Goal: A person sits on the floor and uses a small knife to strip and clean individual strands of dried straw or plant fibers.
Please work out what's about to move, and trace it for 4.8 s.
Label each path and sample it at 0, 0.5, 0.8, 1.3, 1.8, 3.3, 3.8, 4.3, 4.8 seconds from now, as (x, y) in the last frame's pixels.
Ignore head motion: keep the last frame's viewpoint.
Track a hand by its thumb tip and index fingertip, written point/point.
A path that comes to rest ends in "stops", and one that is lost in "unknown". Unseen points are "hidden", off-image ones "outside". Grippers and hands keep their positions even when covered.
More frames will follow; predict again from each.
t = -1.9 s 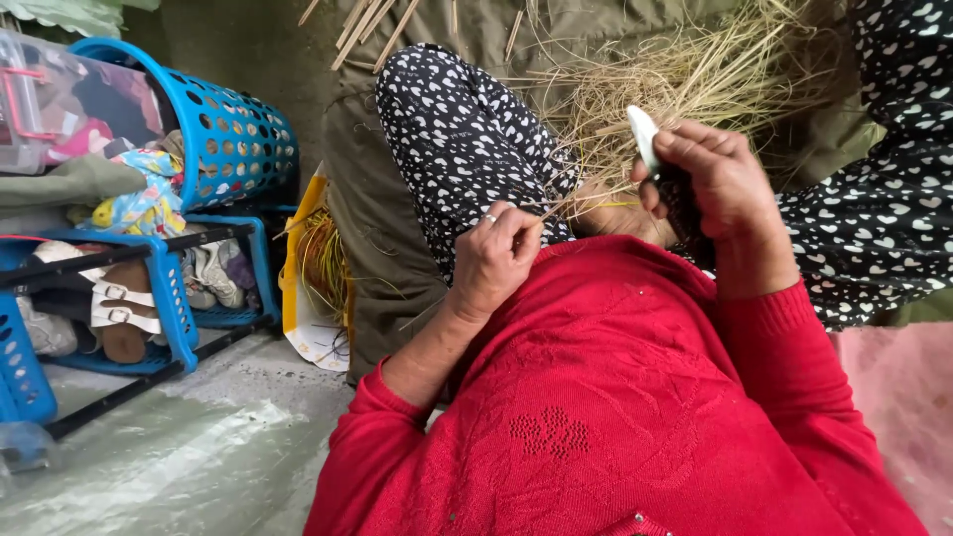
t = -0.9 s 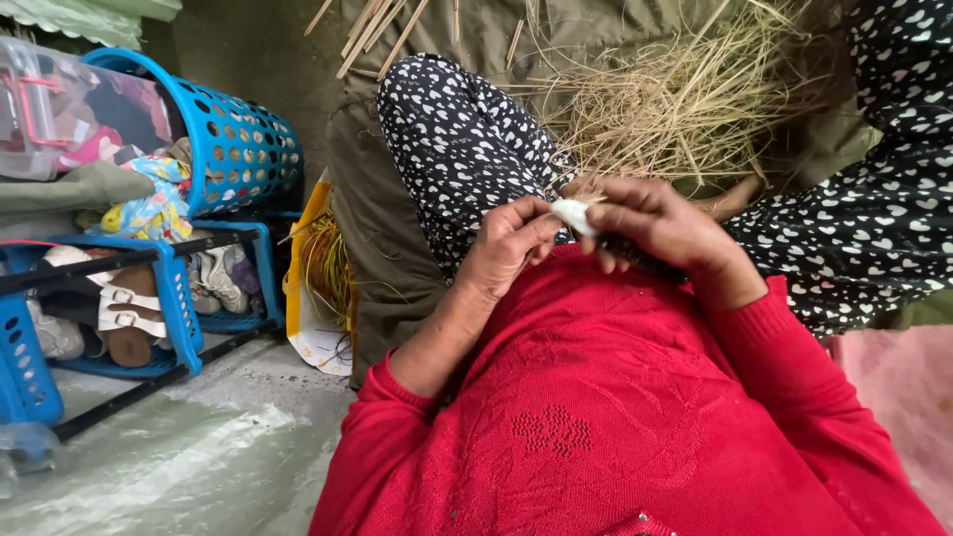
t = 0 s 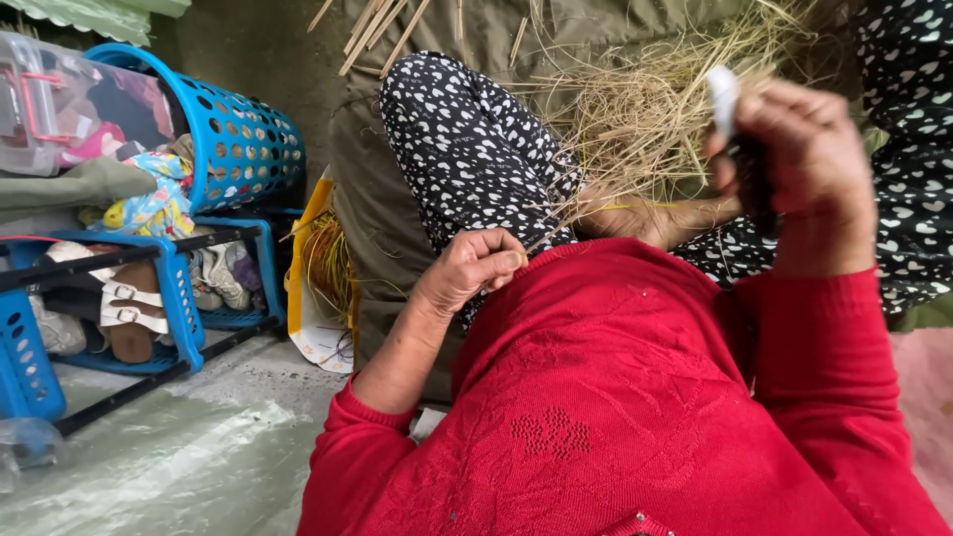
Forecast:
small knife with dark handle: (743, 152) (622, 228) (644, 210) (725, 149) (612, 222) (743, 159) (655, 173) (709, 149) (630, 210)
long thin straw strip: (663, 161) (670, 114) (680, 112) (661, 142) (658, 103) (189, 161) (673, 108) (702, 98) (682, 96)
left hand: (517, 262)/(522, 261) (569, 215)/(571, 207) (565, 220)/(570, 219) (514, 244)/(521, 241) (546, 203)/(546, 203) (212, 146)/(208, 133) (592, 151)/(605, 151) (564, 198)/(571, 199) (580, 194)/(587, 193)
right hand: (744, 111)/(737, 114) (606, 200)/(578, 174) (632, 172)/(626, 183) (725, 99)/(707, 89) (600, 188)/(577, 170) (758, 106)/(740, 104) (664, 123)/(649, 115) (720, 96)/(708, 84) (616, 169)/(610, 187)

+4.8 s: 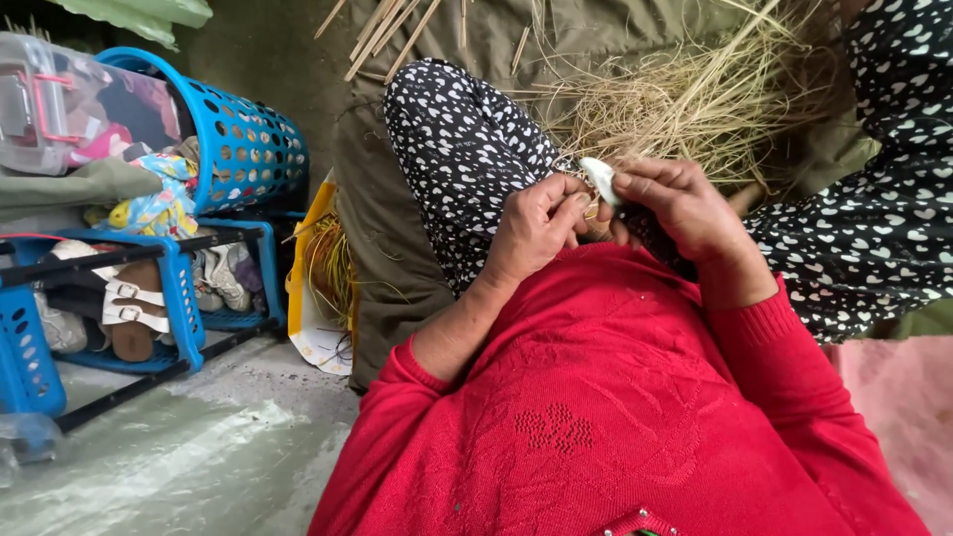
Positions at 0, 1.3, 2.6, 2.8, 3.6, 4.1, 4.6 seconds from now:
small knife with dark handle: (633, 216) (664, 193) (606, 214) (633, 200) (745, 134) (648, 189) (659, 192)
long thin straw strip: (685, 104) (681, 119) (675, 118) (672, 107) (632, 141) (609, 85) (684, 114)
left hand: (583, 199)/(590, 198) (552, 237)/(559, 239) (554, 206)/(554, 206) (552, 215)/(549, 220) (472, 232)/(475, 237) (536, 204)/(543, 201) (553, 225)/(560, 227)
right hand: (619, 174)/(613, 192) (657, 152)/(647, 160) (593, 175)/(600, 195) (623, 159)/(622, 174) (751, 71)/(741, 72) (644, 156)/(618, 138) (650, 151)/(643, 165)

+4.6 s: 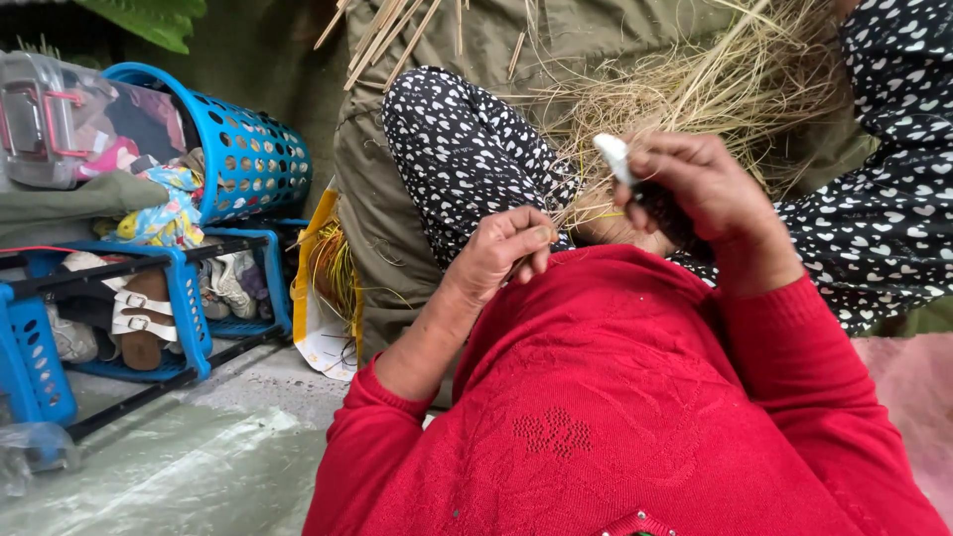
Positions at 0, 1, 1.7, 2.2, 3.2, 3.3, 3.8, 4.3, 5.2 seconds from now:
small knife with dark handle: (649, 197) (606, 248) (675, 195) (645, 220) (716, 171) (711, 174) (656, 218) (723, 167) (672, 178)
long thin straw strip: (670, 119) (664, 108) (678, 136) (679, 125) (679, 152) (675, 150) (676, 135) (676, 153) (721, 111)
left hand: (546, 232)/(553, 233) (562, 216)/(572, 218) (537, 265)/(542, 268) (567, 239)/(577, 242) (548, 260)/(554, 267) (550, 256)/(555, 259) (556, 254)/(566, 259) (545, 265)/(553, 271) (590, 192)/(592, 194)
right hand: (638, 157)/(632, 170) (592, 215)/(574, 217) (679, 161)/(657, 162) (640, 188)/(630, 203) (732, 128)/(705, 124) (721, 129)/(697, 115) (648, 187)/(626, 190) (727, 120)/(718, 133) (669, 133)/(664, 142)

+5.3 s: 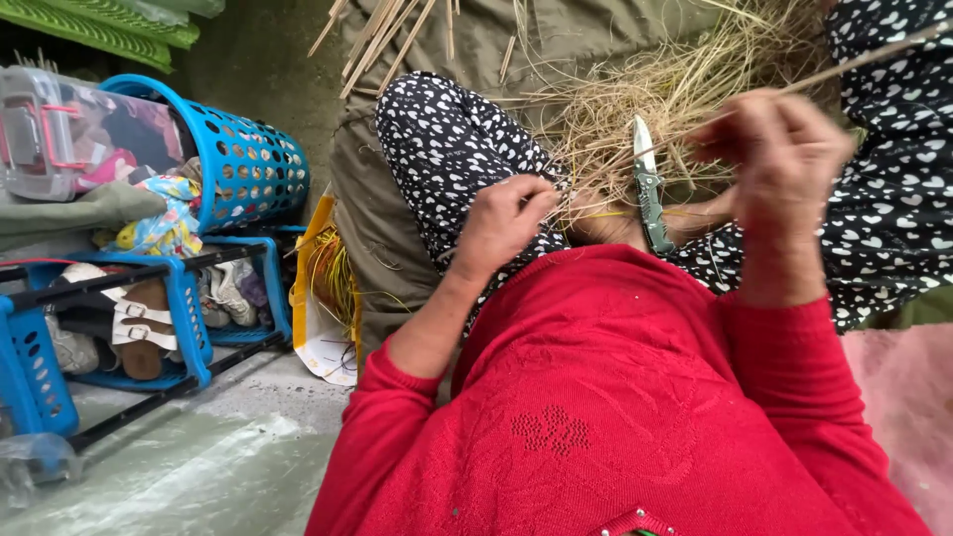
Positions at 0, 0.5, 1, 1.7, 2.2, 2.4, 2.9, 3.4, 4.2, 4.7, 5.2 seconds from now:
long thin straw strip: (737, 107) (743, 147) (715, 107) (806, 216) (674, 227) (672, 240) (679, 240) (674, 214) (629, 210) (465, 176) hidden
left hand: (552, 199)/(555, 198) (513, 196)/(514, 191) (577, 190)/(584, 179) (637, 219)/(646, 218) (661, 237)/(666, 222) (652, 234)/(655, 190) (670, 233)/(671, 185) (667, 208)/(672, 221) (460, 189)/(467, 172) (140, 142)/(182, 139) outside
right hand: (743, 99)/(733, 109) (924, 118)/(907, 117) (710, 307)/(709, 292) (751, 253)/(736, 245) (680, 247)/(675, 238) (684, 241)/(677, 237) (672, 251)/(661, 247) (669, 225)/(660, 226) (643, 220)/(637, 228) (652, 225)/(652, 236) (705, 222)/(698, 223)

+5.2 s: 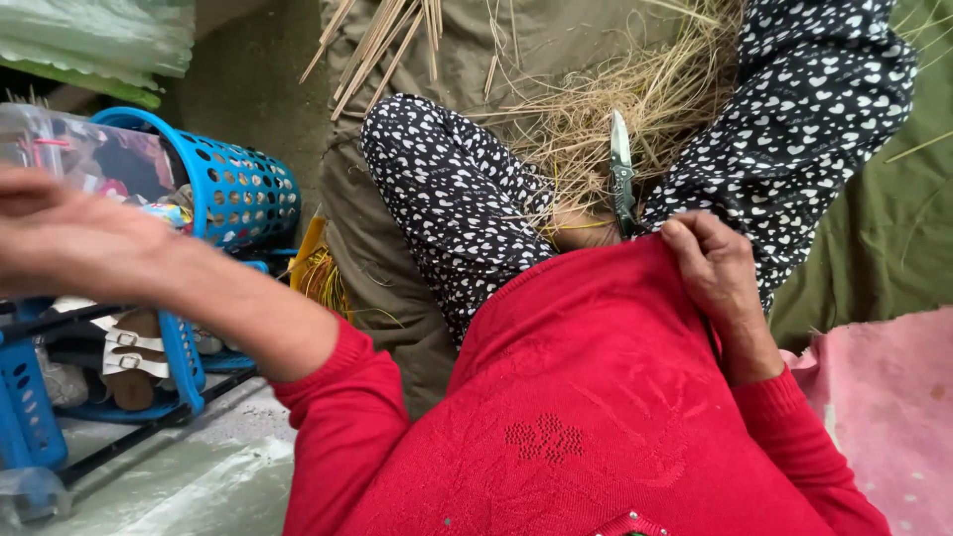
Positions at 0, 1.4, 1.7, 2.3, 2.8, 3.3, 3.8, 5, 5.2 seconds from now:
long thin straw strip: hidden (639, 210) (692, 209) (704, 236) (664, 231) (617, 245) (610, 245) (589, 197) (588, 197)
left hand: outside (451, 204)/(457, 200) (559, 183)/(562, 183) (688, 199)/(681, 199) (656, 192)/(666, 203) (625, 197)/(626, 200) (566, 169)/(574, 175) (537, 136)/(547, 134) (535, 136)/(546, 136)
right hand: (670, 228)/(665, 229) (745, 180)/(753, 143) (846, 183)/(856, 183) (743, 208)/(737, 188) (702, 208)/(682, 193) (668, 194)/(659, 183) (680, 135)/(684, 167) (659, 137)/(654, 151) (665, 133)/(661, 154)

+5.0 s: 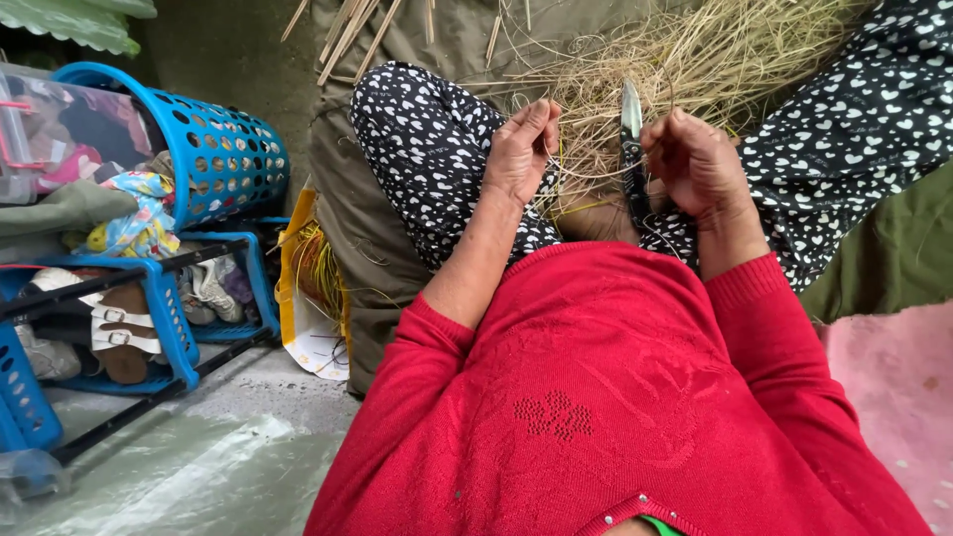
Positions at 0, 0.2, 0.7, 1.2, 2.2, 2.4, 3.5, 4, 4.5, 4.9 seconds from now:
small knife with dark handle: (631, 150) (631, 150) (631, 150) (631, 150) (622, 144) (624, 147) (695, 126) (726, 131) (699, 154) (694, 153)
long thin straw strip: (596, 176) (594, 176) (612, 186) (659, 76) outside hidden hidden hidden hidden hidden
left hand: (543, 109)/(554, 107) (541, 109)/(553, 110) (557, 115)/(568, 110) (444, 80)/(452, 73) outside outside outside outside (559, 167)/(563, 165) (545, 201)/(552, 194)
right hand: (672, 114)/(666, 129) (679, 110)/(673, 132) (689, 112)/(677, 121) (800, 69)/(795, 77) (624, 140)/(640, 121) (612, 146)/(638, 124) (719, 74)/(695, 94) (752, 74)/(727, 92) (696, 108)/(673, 85) (692, 105)/(673, 87)

